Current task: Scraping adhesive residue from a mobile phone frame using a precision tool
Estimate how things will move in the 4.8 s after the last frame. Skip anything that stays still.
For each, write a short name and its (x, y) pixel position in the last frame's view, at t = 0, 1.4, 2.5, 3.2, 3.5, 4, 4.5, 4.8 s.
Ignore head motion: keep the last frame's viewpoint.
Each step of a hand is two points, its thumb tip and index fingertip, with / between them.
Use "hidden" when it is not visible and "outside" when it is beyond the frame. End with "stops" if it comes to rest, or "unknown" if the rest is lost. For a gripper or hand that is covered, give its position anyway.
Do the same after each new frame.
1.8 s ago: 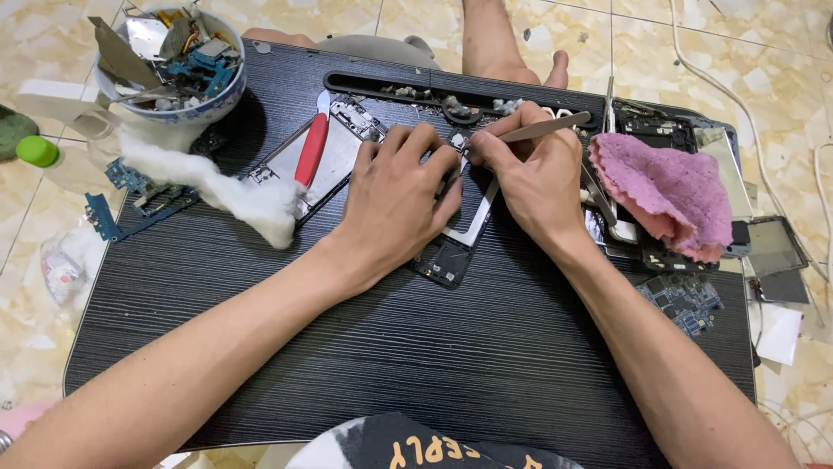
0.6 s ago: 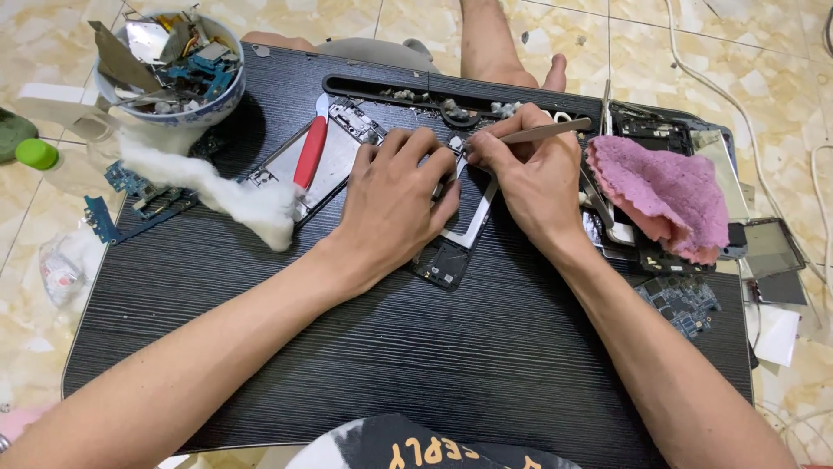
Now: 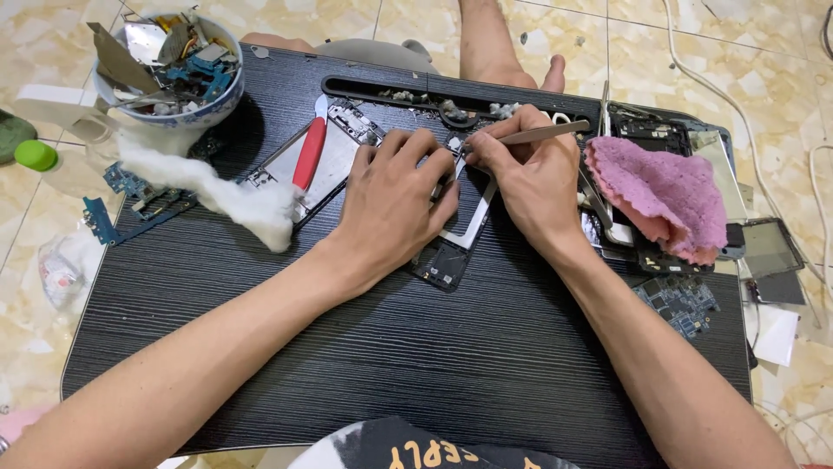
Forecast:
black and silver phone frame with cutout: (457, 215) (459, 215) (459, 214) (485, 209) (482, 209) (479, 211) (467, 214) (460, 219)
metal tweezers: (530, 135) (532, 135) (542, 141) (563, 138) (554, 143) (565, 145) (570, 148) (571, 150)
left hand: (451, 182)/(444, 181) (454, 181)/(445, 180) (453, 188)/(423, 178) (464, 189)/(423, 152) (458, 179)/(422, 150) (456, 188)/(434, 133) (446, 161)/(447, 132) (442, 153)/(445, 139)
right hand: (479, 141)/(484, 146) (481, 143)/(485, 146) (487, 133)/(498, 138) (490, 133)/(503, 146) (494, 130)/(501, 144) (516, 124)/(516, 149) (539, 124)/(526, 152) (534, 123)/(522, 151)

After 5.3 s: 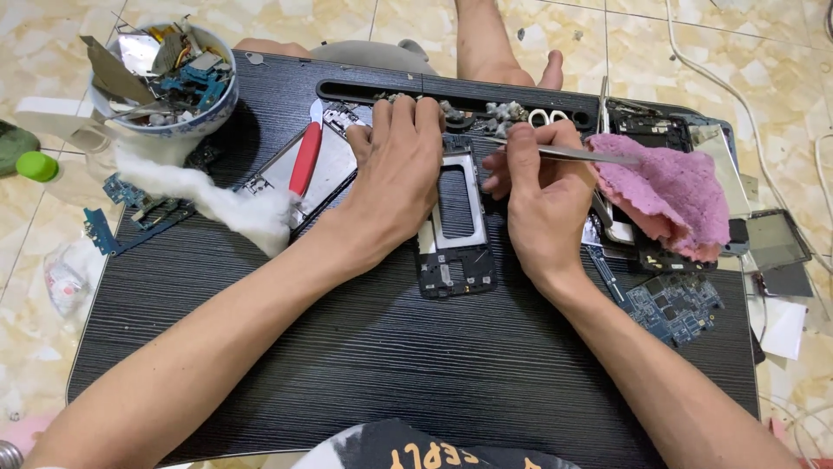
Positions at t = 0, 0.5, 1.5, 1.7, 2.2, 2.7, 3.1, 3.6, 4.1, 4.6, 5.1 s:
black and silver phone frame with cutout: (449, 219) (439, 218) (432, 221) (432, 221) (432, 222) (431, 224) (431, 226) (449, 208) (444, 202) stops
metal tweezers: (562, 152) (551, 145) (493, 153) (487, 153) (494, 148) (505, 148) (507, 147) (540, 141) (544, 176) (537, 172) (533, 170)
left hand: (407, 168)/(438, 130) (410, 155)/(440, 116) (429, 145)/(424, 125) (427, 153)/(423, 144) (412, 155)/(424, 141) (416, 161)/(429, 148) (425, 153)/(439, 124) (457, 155)/(453, 107) (440, 147)/(442, 113) (443, 152)/(451, 117) (443, 149)/(448, 118)
right hand: (520, 125)/(509, 151) (529, 120)/(501, 137) (458, 178)/(465, 133) (457, 174)/(461, 137) (461, 174)/(469, 132) (467, 170)/(478, 131) (467, 172)/(477, 133) (507, 125)/(497, 114) (498, 157)/(511, 148) stops

